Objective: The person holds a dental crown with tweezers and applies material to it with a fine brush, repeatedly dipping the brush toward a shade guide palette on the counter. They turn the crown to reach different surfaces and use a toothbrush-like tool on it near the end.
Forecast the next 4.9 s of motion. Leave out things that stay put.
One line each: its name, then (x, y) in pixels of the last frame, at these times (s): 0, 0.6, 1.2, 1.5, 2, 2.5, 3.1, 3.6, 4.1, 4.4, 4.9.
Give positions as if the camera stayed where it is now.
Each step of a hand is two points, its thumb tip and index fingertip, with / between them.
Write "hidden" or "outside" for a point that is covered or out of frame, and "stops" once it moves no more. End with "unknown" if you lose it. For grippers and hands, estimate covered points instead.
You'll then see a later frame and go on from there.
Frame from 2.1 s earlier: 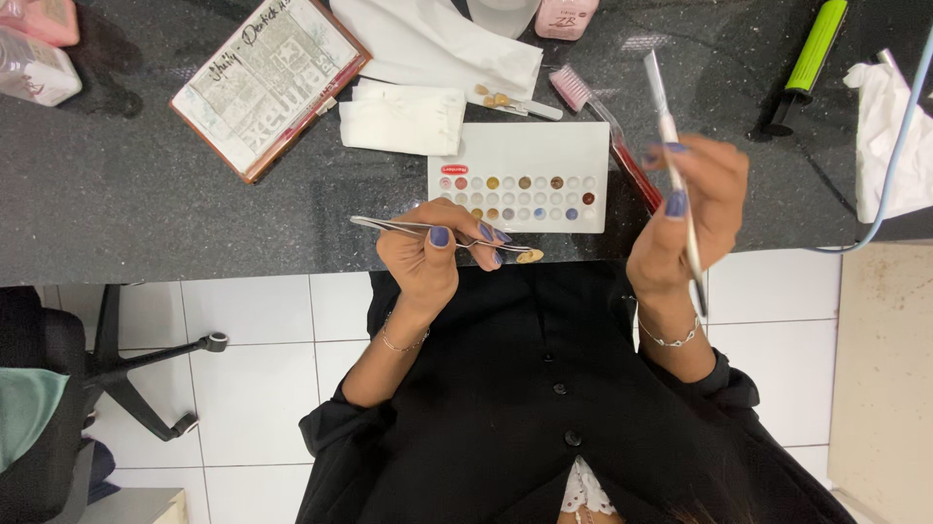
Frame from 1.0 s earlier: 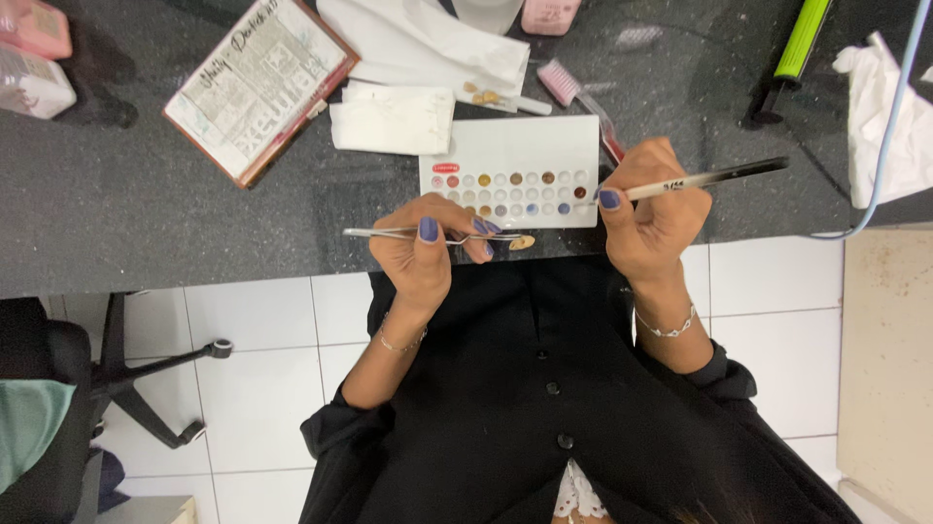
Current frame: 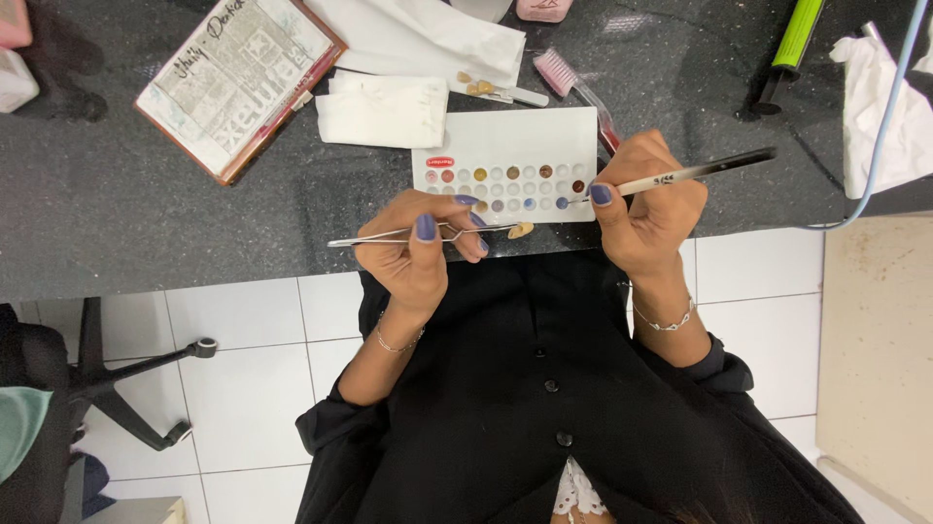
metal tweezers: (415, 236) (425, 217) (412, 198) stops
tooth-colored dental crown: (520, 230) (520, 255) (515, 235) (512, 236) stops
fine brush with white and black handle: (672, 178) (685, 183) (715, 252) (707, 268) (700, 267) (706, 266) (699, 264) (699, 264) (699, 260) (714, 258) (710, 261)
left hand: (426, 217)/(457, 205) (438, 196)/(438, 162) (406, 168)/(348, 114) stops
right hand: (591, 184)/(602, 187) (599, 185)/(612, 189) (638, 255)/(621, 226) (629, 283)/(605, 255) (617, 282)/(597, 255) (614, 282)/(592, 254) (616, 284)/(594, 257) (615, 279)/(594, 252) stops

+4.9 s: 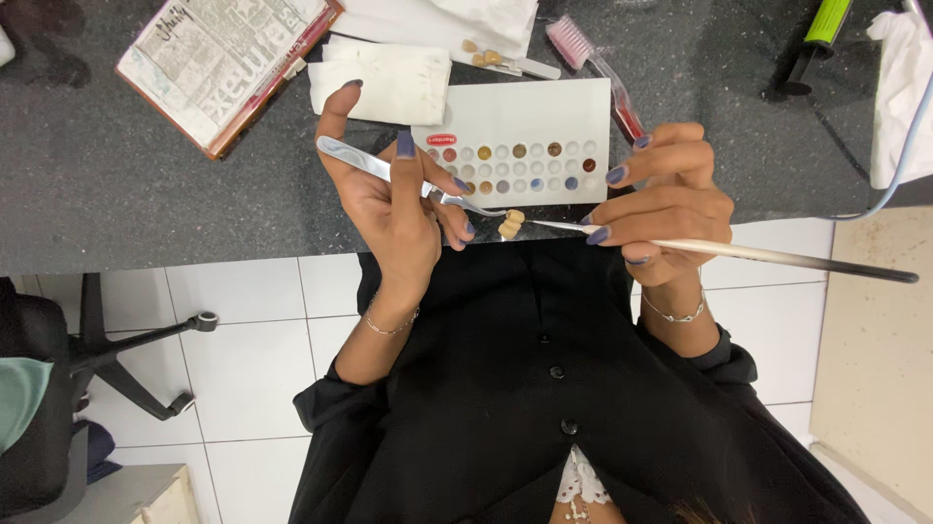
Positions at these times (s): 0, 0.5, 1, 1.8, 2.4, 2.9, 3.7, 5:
metal tweezers: (407, 175) (402, 179) (404, 179) (403, 178) (406, 206) (495, 231) (485, 238) (481, 238)
tooth-colored dental crown: (510, 224) (507, 226) (510, 226) (509, 226) (512, 240) (535, 128) (551, 147) (548, 150)
fine brush with white and black handle: (723, 250) (709, 249) (709, 268) (700, 268) (712, 256) (738, 202) (731, 214) (728, 214)
left hand: (404, 148)/(350, 91) (402, 148)/(351, 92) (400, 149)/(349, 93) (402, 148)/(351, 91) (375, 196)/(376, 133) (525, 257)/(526, 240) (501, 230)/(510, 214) (494, 231)/(500, 214)
right hand: (621, 260)/(598, 230) (620, 259)/(597, 230) (611, 287)/(588, 258) (602, 285)/(582, 258) (647, 268)/(623, 238) (712, 192)/(729, 176) (683, 195)/(666, 181) (676, 202)/(660, 184)

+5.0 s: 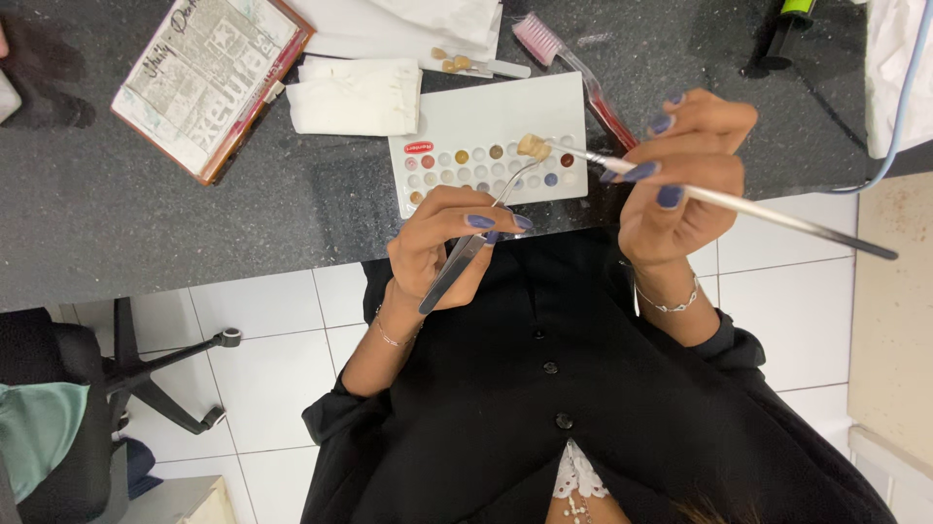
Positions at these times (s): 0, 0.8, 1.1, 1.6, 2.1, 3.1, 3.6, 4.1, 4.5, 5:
metal tweezers: (474, 240) (470, 240) (460, 262) (477, 256) (490, 253) (496, 248) (497, 248) (499, 242) (493, 239) (422, 224)
tooth-colored dental crown: (534, 147) (529, 144) (552, 177) (566, 210) (568, 212) (568, 212) (567, 213) (567, 208) (562, 205) (524, 229)
fine brush with white and black handle: (717, 198) (749, 151) (688, 98) hidden hidden (578, 49) (596, 50) (581, 47) (594, 54) (846, 80)
left hand: (487, 232)/(489, 215) (488, 230)/(482, 212) (511, 255)/(504, 227) (523, 251)/(524, 230) (530, 242)/(534, 228) (536, 239)/(542, 226) (538, 238)/(543, 224) (535, 234)/(540, 220) (531, 229)/(534, 217) (450, 228)/(470, 206)
right hand: (663, 190)/(648, 172) (708, 140)/(723, 132) (668, 103)/(650, 75) unknown

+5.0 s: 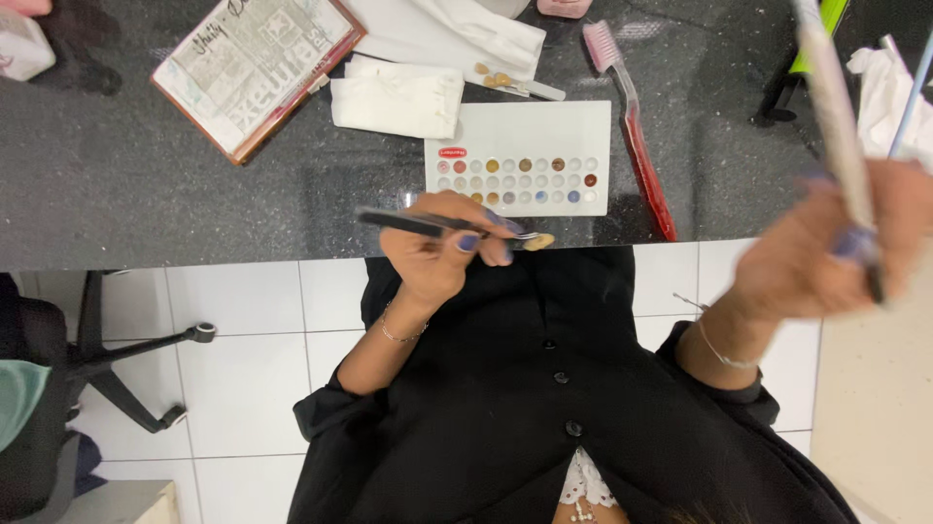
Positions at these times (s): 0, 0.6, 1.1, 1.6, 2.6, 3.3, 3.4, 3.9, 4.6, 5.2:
metal tweezers: (440, 227) (386, 192) (428, 247) (452, 272) (400, 262) (427, 232) (433, 220) (436, 226) (430, 220) (431, 220)
tooth-colored dental crown: (538, 242) (498, 235) (540, 236) (556, 219) (491, 182) (453, 120) (437, 113) (498, 128) (521, 150) (524, 146)
fine brush with white and black handle: (840, 138) (628, 181) (625, 191) (709, 166) (677, 141) (655, 145) (665, 143) (735, 206) (702, 248) (699, 242)
left hand: (468, 233)/(487, 215) (388, 196)/(414, 190) (447, 263)/(464, 232) (469, 272)/(486, 270) (407, 274)/(419, 246) (458, 204)/(427, 195) (458, 196)/(426, 187) (468, 202)/(425, 198) (474, 195)/(428, 189) (473, 196)/(428, 190)
right hand: (850, 251)/(851, 200) (640, 215)/(643, 190) (594, 225)/(629, 221) (682, 183)/(696, 160) (578, 151)/(583, 142) (559, 152)/(573, 147) (562, 150)/(575, 147) (649, 183)/(639, 164) (637, 232)/(627, 206) (628, 223)/(615, 199)

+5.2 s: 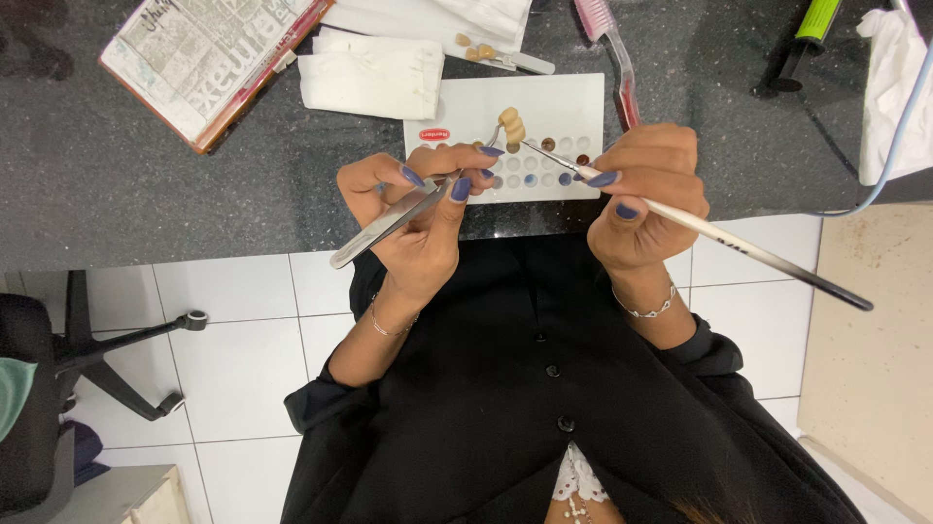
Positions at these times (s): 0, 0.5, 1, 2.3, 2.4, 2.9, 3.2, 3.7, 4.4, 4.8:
tooth-colored dental crown: (512, 125) (510, 126) (518, 149) (527, 161) (528, 160) (530, 158) (530, 157) (529, 159) (513, 143) (512, 140)
fine brush with white and black handle: (695, 224) (673, 167) (576, 172) (582, 181) (582, 180) (582, 183) (581, 180) (580, 180) (654, 203) (686, 231)
left hand: (459, 180)/(410, 176) (458, 182)/(411, 176) (467, 192)/(419, 183) (404, 214)/(427, 187) (405, 207)/(430, 187) (405, 194)/(433, 184) (406, 192)/(433, 183) (405, 192)/(428, 181) (437, 196)/(406, 178) (436, 200)/(415, 185)
right hand: (622, 206)/(608, 180) (635, 157)/(628, 136) (508, 175)/(556, 157) (519, 175)/(557, 169) (519, 172)/(557, 168) (520, 174)/(554, 170) (520, 170)/(556, 167) (516, 173)/(554, 167) (608, 179)/(609, 161) (620, 208)/(604, 184)

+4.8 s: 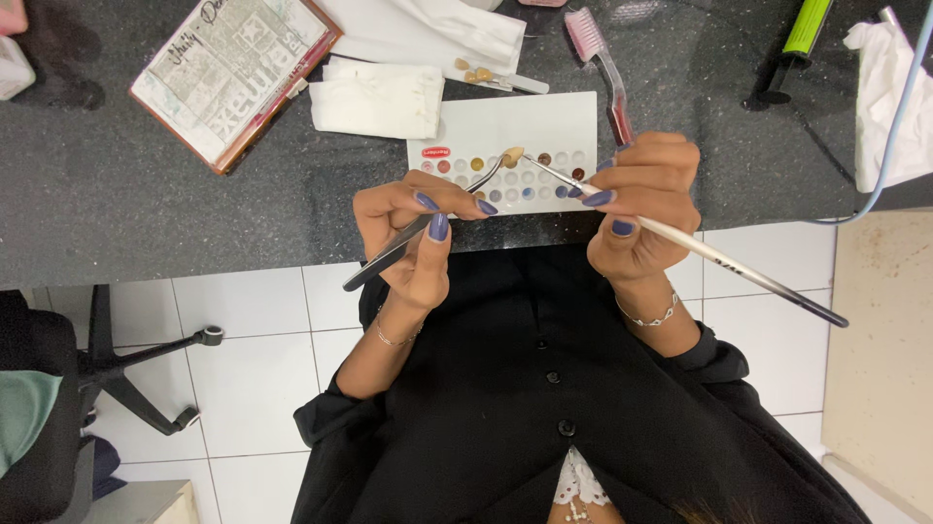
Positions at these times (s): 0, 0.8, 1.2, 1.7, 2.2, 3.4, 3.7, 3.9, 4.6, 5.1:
metal tweezers: (421, 229) (405, 194) stops
fine brush with white and black handle: (684, 240) (691, 268) (695, 254) (689, 256) (681, 260) (676, 267) (680, 268) (682, 267) (675, 275) (672, 271)
left hand: (440, 214)/(419, 199) (400, 184)/(388, 164) stops
right hand: (617, 219)/(603, 196) (610, 248)/(603, 229) (610, 239)/(604, 219) (606, 239)/(598, 214) (600, 235)/(598, 220) (599, 236)/(592, 219) (598, 238)/(590, 220) (598, 238)/(592, 226) (597, 235)/(587, 222) (594, 235)/(586, 221)

